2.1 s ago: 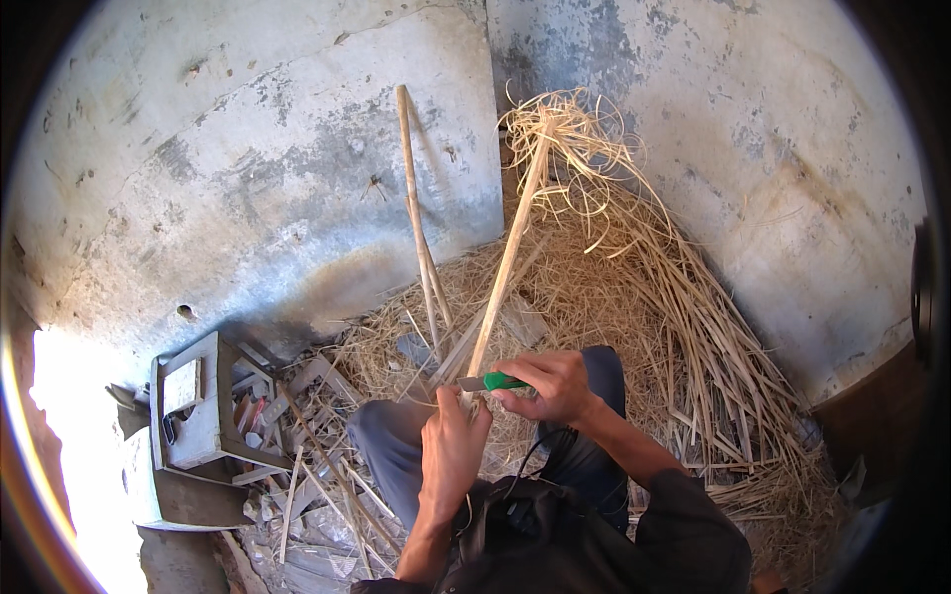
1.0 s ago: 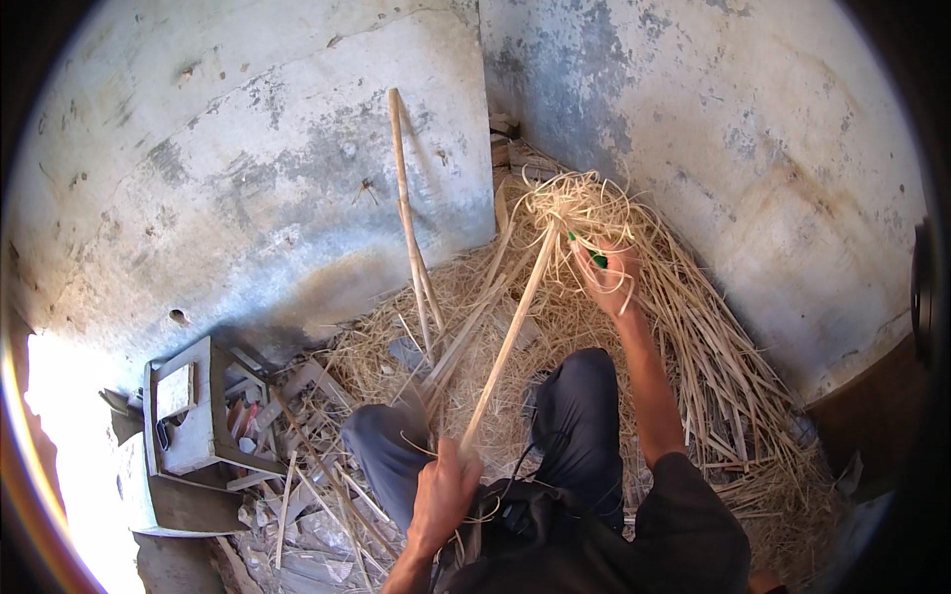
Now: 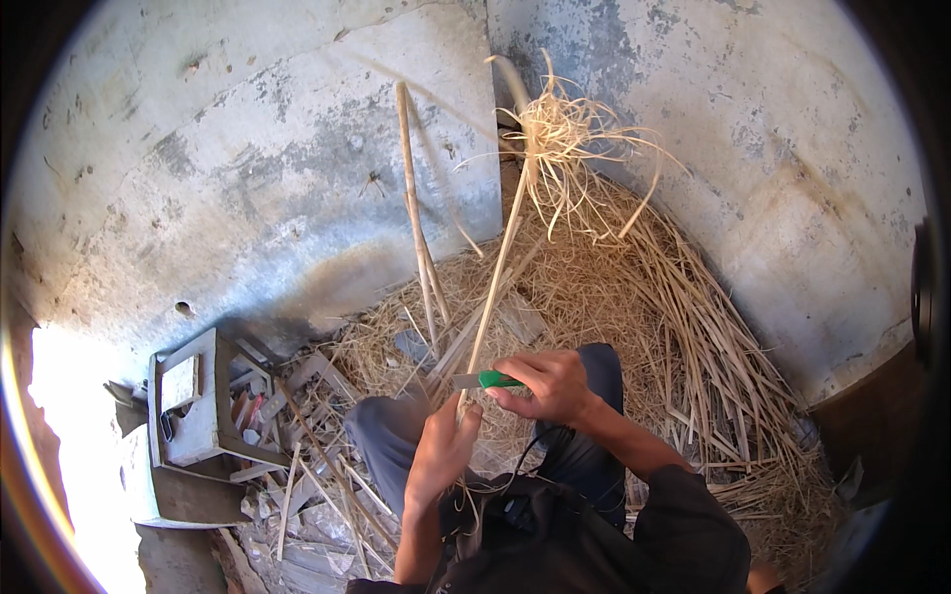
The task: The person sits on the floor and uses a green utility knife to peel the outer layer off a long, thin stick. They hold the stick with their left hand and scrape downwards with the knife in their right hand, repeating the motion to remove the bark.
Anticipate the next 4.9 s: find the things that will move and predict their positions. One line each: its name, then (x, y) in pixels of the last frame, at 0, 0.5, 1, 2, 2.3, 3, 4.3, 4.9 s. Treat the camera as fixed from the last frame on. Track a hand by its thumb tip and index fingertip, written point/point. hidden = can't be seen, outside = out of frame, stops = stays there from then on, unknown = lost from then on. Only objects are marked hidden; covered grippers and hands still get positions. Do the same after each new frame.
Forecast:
green utility knife: (490, 379) (497, 369) (496, 360) (561, 255) (570, 259) (476, 385) (540, 292) (489, 376)
long stick with curly shavings attached: (496, 279) (500, 274) (494, 284) (493, 346) (498, 329) (482, 259) (501, 297) (494, 285)
left hand: (476, 409)/(474, 406) (475, 415)/(472, 412) (468, 428)/(465, 427) (464, 465)/(458, 466) (463, 450)/(459, 453) (456, 410)/(463, 424) (468, 437)/(472, 455) (466, 421)/(474, 438)
right hand: (490, 390)/(500, 372) (495, 381)/(507, 361) (496, 371)/(506, 352) (550, 260)/(557, 247) (558, 258)/(562, 252) (477, 393)/(482, 376) (530, 303)/(537, 289) (492, 385)/(498, 366)

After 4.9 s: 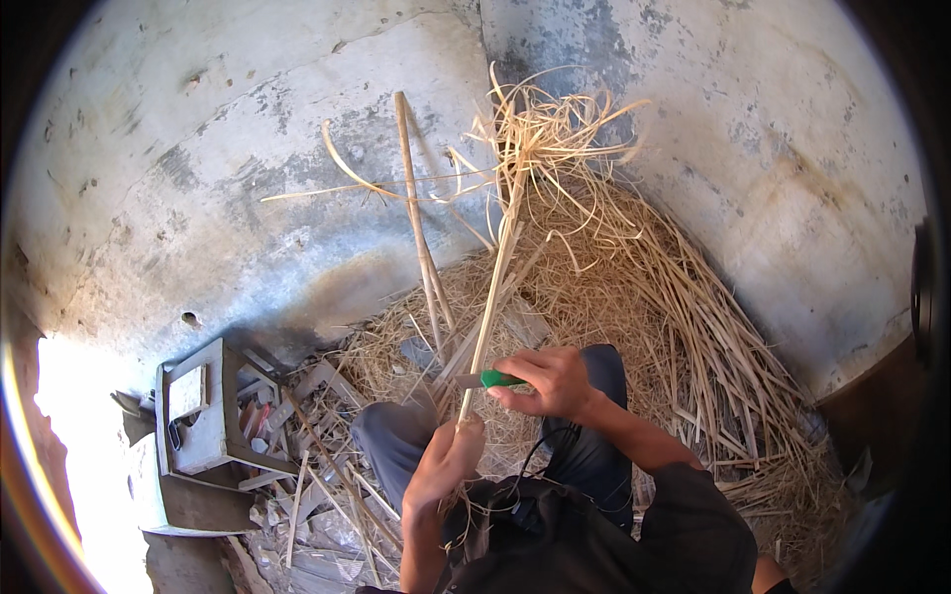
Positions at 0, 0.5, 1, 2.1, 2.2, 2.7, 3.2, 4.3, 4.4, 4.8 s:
green utility knife: (492, 379) (498, 373) (504, 356) (561, 245) (564, 244) (552, 286) (503, 367) (524, 328) (524, 327) (557, 275)
long stick with curly shavings attached: (495, 290) (501, 288) (498, 301) (515, 347) (515, 341) (508, 315) (508, 277) (509, 294) (508, 296) (515, 324)
left hand: (470, 424)/(478, 440) (477, 426)/(484, 440) (472, 436)/(480, 450) (488, 461)/(492, 479) (487, 461)/(490, 480) (482, 434)/(476, 433) (486, 411)/(472, 411) (480, 430)/(478, 425) (483, 429)/(476, 423) (490, 442)/(479, 429)
right hand: (494, 388)/(500, 368) (496, 383)/(506, 364) (504, 367)/(514, 347) (551, 251)/(555, 240) (554, 250)/(557, 239) (543, 295)/(553, 269) (502, 378)/(504, 357) (523, 342)/(524, 321) (526, 339)/(525, 316) (548, 285)/(553, 266)

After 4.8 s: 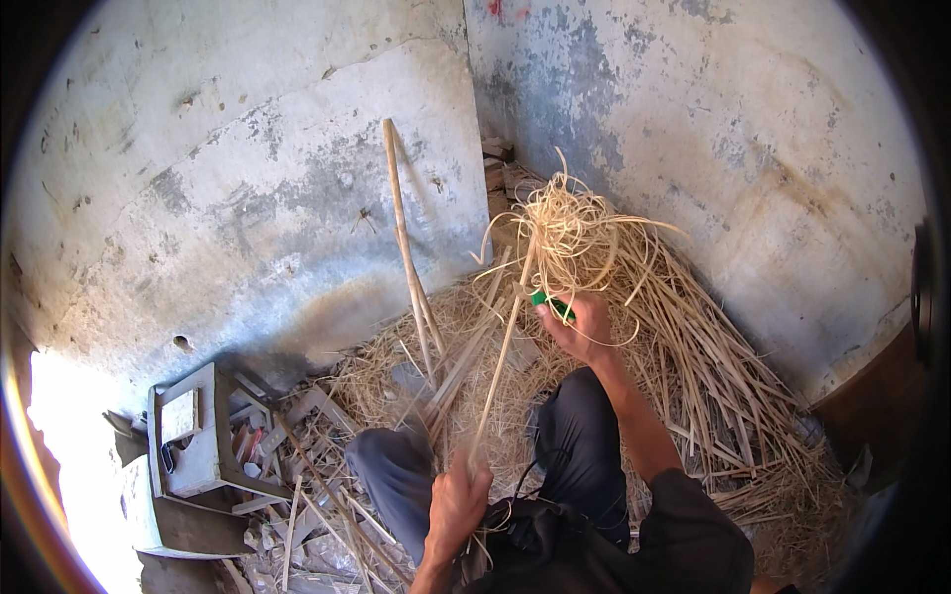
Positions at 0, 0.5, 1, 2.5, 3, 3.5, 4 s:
green utility knife: (545, 301) (560, 305) (494, 399) (523, 355) (529, 336) (525, 313) (482, 382)
long stick with curly shavings attached: (505, 350) (506, 364) (494, 339) (492, 329) (495, 344) (493, 297) (474, 288)
left hand: (484, 466)/(473, 453) (478, 472)/(473, 476) (469, 457)/(479, 471) (460, 453)/(475, 475) (453, 437)/(444, 416) (491, 431)/(474, 418) (460, 424)/(458, 408)
right hand: (536, 311)/(542, 292) (548, 308)/(551, 299) (498, 405)/(502, 388) (503, 368)/(491, 362) (492, 353)/(499, 351) (489, 330)/(497, 328) (481, 393)/(481, 369)

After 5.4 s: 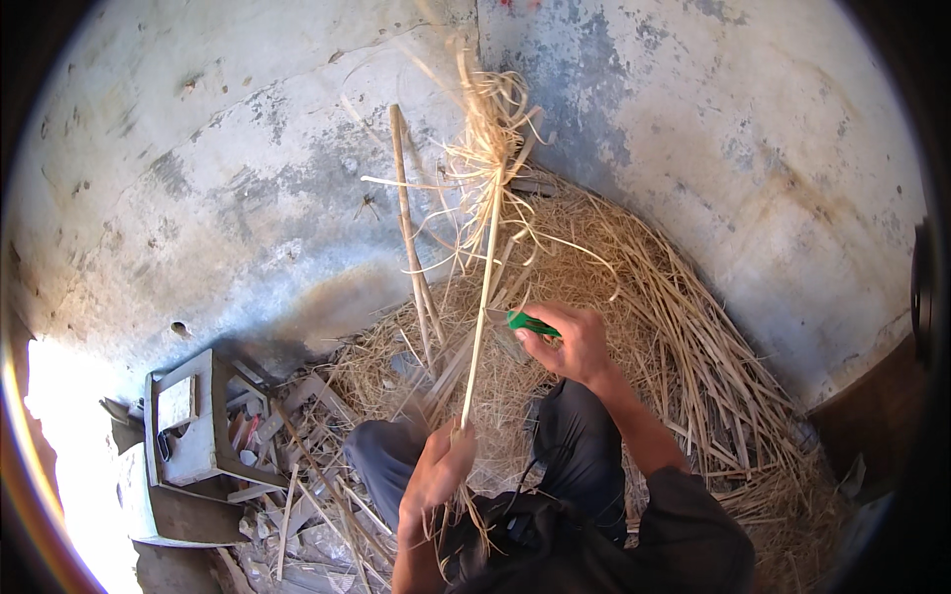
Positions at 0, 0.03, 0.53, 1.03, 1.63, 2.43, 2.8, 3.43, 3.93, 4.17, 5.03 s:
green utility knife: (522, 321) (520, 322) (518, 283) (534, 254) (488, 396) (504, 374) (507, 366) (564, 267) (561, 310) (509, 379) (539, 320)
long stick with curly shavings attached: (483, 304) (481, 301) (479, 335) (487, 344) (502, 285) (506, 296) (505, 304) (507, 363) (495, 326) (500, 303) (507, 331)
left hand: (468, 435)/(471, 447) (468, 437)/(470, 449) (466, 459)/(464, 464) (465, 471)/(455, 470) (475, 433)/(457, 420) (477, 448)/(457, 446) (476, 450)/(459, 448) (477, 491)/(463, 481) (468, 463)/(460, 452) (475, 446)/(460, 437) (471, 469)/(468, 476)
right hand: (519, 333)/(518, 312) (519, 332)/(518, 311) (515, 293)/(515, 276) (534, 256)/(525, 262) (489, 403)/(486, 385) (502, 382)/(504, 359) (505, 373)/(506, 353) (555, 271)/(559, 262) (554, 319)/(553, 300) (507, 389)/(508, 366) (536, 327)/(536, 308)

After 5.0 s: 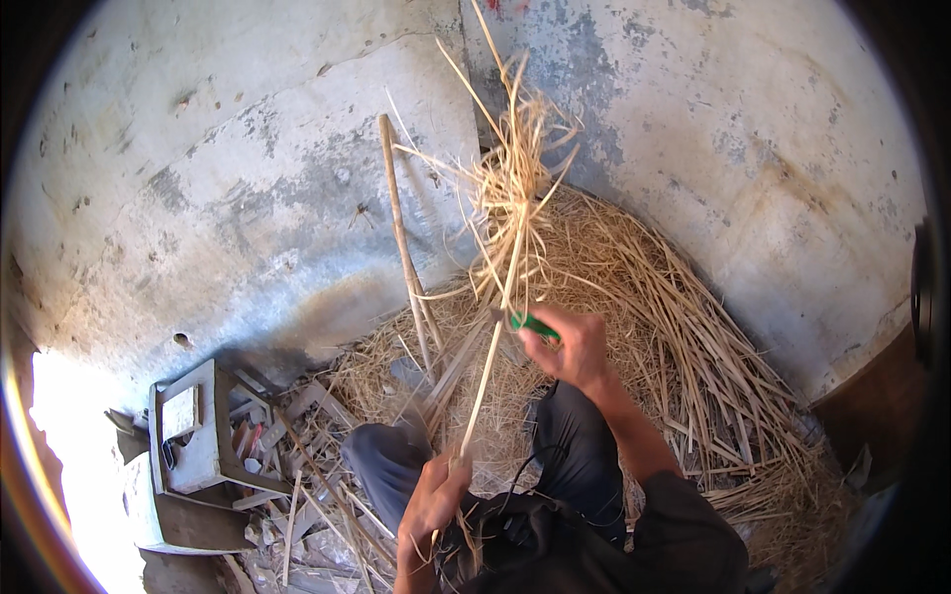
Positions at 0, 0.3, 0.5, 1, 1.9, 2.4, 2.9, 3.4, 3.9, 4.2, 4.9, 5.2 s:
green utility knife: (525, 322) (558, 275) (530, 324) (482, 393) (497, 360) (537, 291) (486, 398) (500, 371) (539, 306) (480, 398) (541, 324) (480, 404)
long stick with curly shavings attached: (496, 334) (501, 360) (478, 334) (489, 306) (492, 318) (490, 360) (494, 302) (496, 306) (492, 349) (480, 317) (469, 325) (488, 302)
left hand: (464, 470)/(462, 477) (462, 490)/(458, 494) (456, 467)/(442, 463) (465, 443)/(444, 428) (461, 460)/(439, 445) (458, 480)/(437, 466) (469, 451)/(450, 440) (465, 456)/(444, 444) (463, 483)/(443, 471) (456, 459)/(454, 456) (445, 466)/(445, 467) (462, 454)/(458, 436)
right hand: (522, 329)/(522, 311) (547, 281)/(546, 270) (521, 333)/(521, 316) (484, 403)/(483, 380) (500, 363)/(501, 342) (533, 304)/(524, 303) (489, 408)/(488, 385) (502, 377)/(503, 353) (530, 315)/(530, 298) (482, 406)/(481, 386) (534, 331)/(533, 320) (481, 416)/(481, 395)

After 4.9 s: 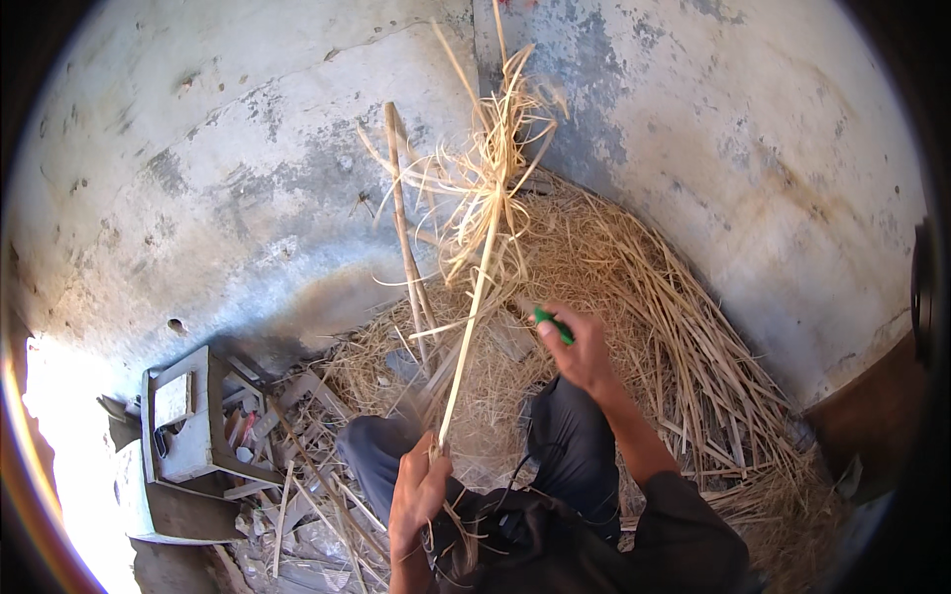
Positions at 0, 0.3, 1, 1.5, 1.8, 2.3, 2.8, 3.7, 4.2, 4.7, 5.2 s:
green utility knife: (545, 319) (482, 398) (572, 307) (483, 405) (485, 401) (566, 305) (493, 402) (507, 372) (575, 286) (510, 386) (496, 402)
long stick with curly shavings attached: (473, 318) (492, 295) (475, 323) (502, 292) (502, 290) (503, 332) (486, 301) (498, 308) (509, 369) (506, 328) (507, 309)
left hand: (444, 460)/(444, 462) (461, 448)/(457, 431) (449, 471)/(446, 464) (465, 443)/(453, 428) (465, 444)/(455, 428) (460, 476)/(459, 465) (457, 457)/(455, 446) (465, 459)/(462, 451) (468, 489)/(458, 487) (469, 456)/(448, 444) (472, 446)/(451, 433)
right hand: (538, 326)/(536, 315) (482, 411)/(483, 390) (562, 312)/(559, 305) (483, 414)/(490, 395) (484, 410)/(495, 391) (559, 314)/(561, 306) (492, 408)/(494, 388) (511, 370)/(519, 353) (565, 286)/(569, 279) (504, 393)/(510, 374) (492, 411)/(501, 391)

